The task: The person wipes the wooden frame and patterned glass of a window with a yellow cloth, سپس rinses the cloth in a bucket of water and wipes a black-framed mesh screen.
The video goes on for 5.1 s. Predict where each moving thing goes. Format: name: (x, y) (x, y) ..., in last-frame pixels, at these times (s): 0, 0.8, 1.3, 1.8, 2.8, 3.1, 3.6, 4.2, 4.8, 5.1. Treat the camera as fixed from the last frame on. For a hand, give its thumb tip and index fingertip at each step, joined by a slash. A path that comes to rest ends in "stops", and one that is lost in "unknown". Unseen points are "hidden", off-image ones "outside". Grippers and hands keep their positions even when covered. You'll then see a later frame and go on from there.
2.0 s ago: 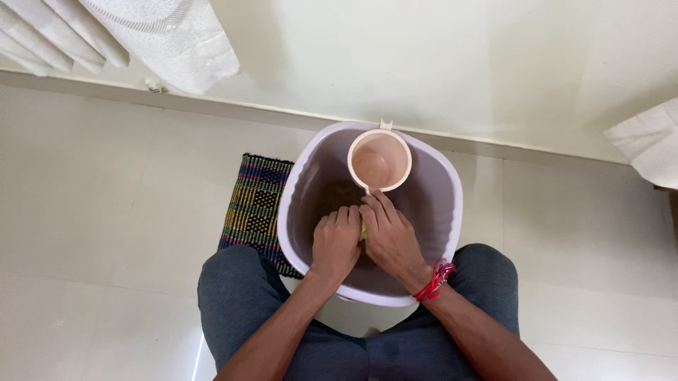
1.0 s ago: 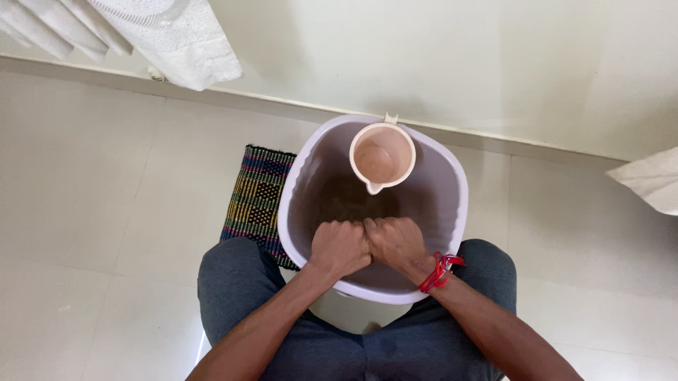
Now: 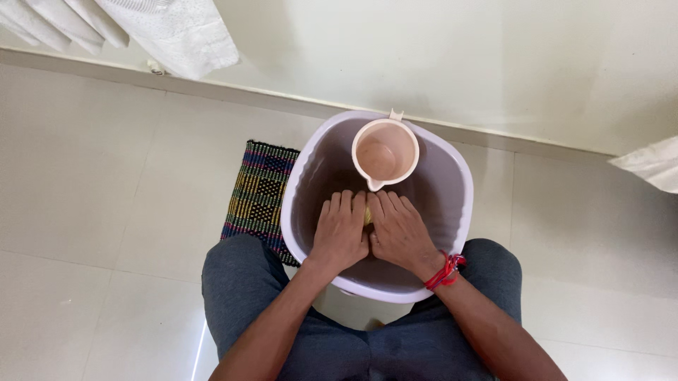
yellow cloth: (368, 215) (368, 212) (366, 212) (375, 210) (385, 223) (385, 232) hidden hidden hidden hidden
left hand: (361, 231)/(363, 199) (360, 223)/(357, 196) (321, 192)/(316, 191) (271, 179)/(270, 178) (292, 210)/(272, 166) (294, 271)/(280, 210) unknown
right hand: (375, 230)/(370, 198) (385, 228)/(385, 203) (424, 203)/(426, 201) (507, 196)/(507, 194) (470, 227)/(504, 143) (488, 244)/(485, 221) unknown

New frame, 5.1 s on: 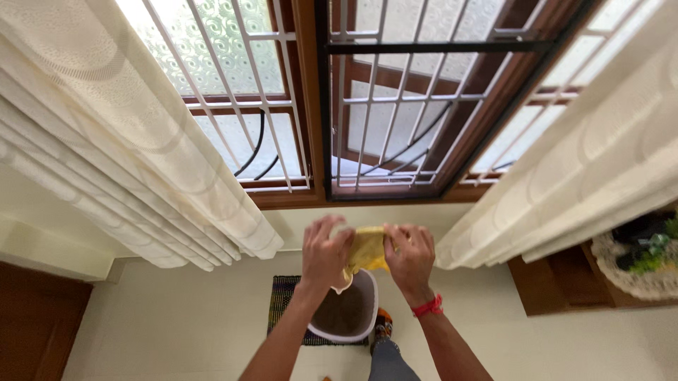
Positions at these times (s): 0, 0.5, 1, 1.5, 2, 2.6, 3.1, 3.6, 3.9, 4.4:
yellow cloth: (368, 248) (378, 102) (388, 99) (371, 86) (396, 89) (383, 126) (425, 111) (415, 122) (442, 86) (436, 113)
left hand: (351, 238)/(351, 231) (345, 76)/(336, 68) (347, 46)/(326, 28) (342, 52)/(327, 31) (345, 52)/(333, 32) (341, 47)/(327, 27) (350, 63)/(335, 37) (350, 71)/(345, 48) (351, 76)/(343, 49) (378, 93)/(382, 64)
right hand: (387, 236)/(388, 227) (350, 116)/(352, 94) (357, 103)/(359, 85) (362, 81)/(392, 68) (391, 87)/(426, 73) (352, 131)/(353, 119) (428, 89)/(468, 91) (378, 127)/(391, 109) (448, 77)/(501, 71) (442, 101)/(489, 100)

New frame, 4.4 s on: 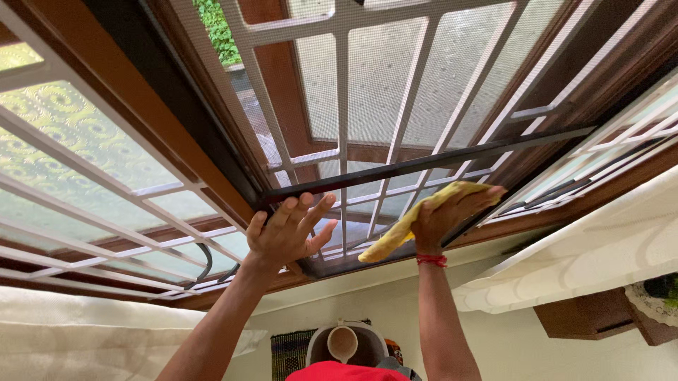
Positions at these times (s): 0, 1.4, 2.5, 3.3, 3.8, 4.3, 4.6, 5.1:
yellow cloth: (422, 211) (368, 229) (370, 221) (369, 261) (404, 257) (356, 263) (349, 266) (360, 260)
left hand: (336, 219)/(333, 195) (338, 244)/(328, 197) (313, 210)/(315, 190) (305, 214)/(298, 189) (306, 205)/(301, 186) (303, 211)/(298, 191) (301, 211)/(293, 194) (302, 207)/(299, 193)
right hand: (428, 196)/(491, 190) (358, 230)/(378, 209) (330, 244)/(320, 231) (363, 269)/(338, 265) (400, 265)/(375, 264) (344, 276)/(333, 273) (336, 286)/(327, 284) (357, 277)/(343, 267)

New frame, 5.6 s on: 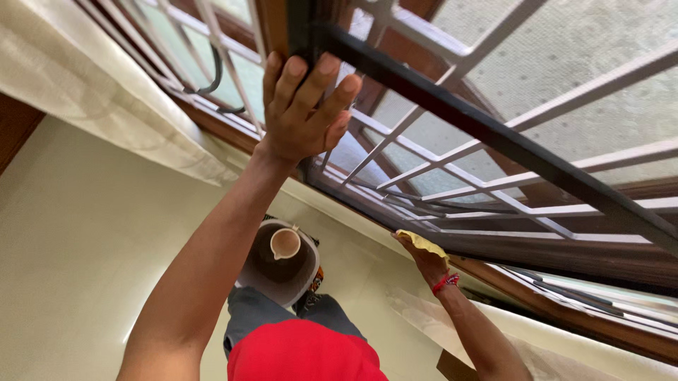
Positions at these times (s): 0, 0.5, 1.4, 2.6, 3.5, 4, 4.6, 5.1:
yellow cloth: (423, 243) (470, 228) outside outside (391, 33) outside outside (592, 70)
left hand: (340, 113)/(357, 79) (362, 99)/(372, 62) (332, 118)/(319, 69) (307, 116)/(273, 43) (296, 137)/(281, 55) (209, 97)/outside (339, 111)/outside (358, 70)/outside
right hand: (401, 239)/(402, 230) (463, 229)/(432, 215) (647, 151)/outside unknown

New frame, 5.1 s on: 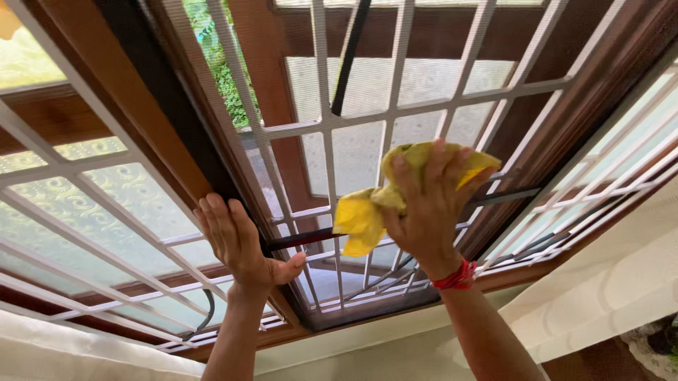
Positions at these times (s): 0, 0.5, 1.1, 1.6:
yellow cloth: (408, 185) (502, 71) (545, 80) (510, 175)
left hand: (302, 254)/(236, 199) (303, 262)/(225, 204) (292, 262)/(225, 205) (289, 248)/(216, 212)
right hand: (379, 197)/(398, 156) (469, 83)/(546, 0) (536, 81)/(580, 25) (503, 170)/(546, 132)

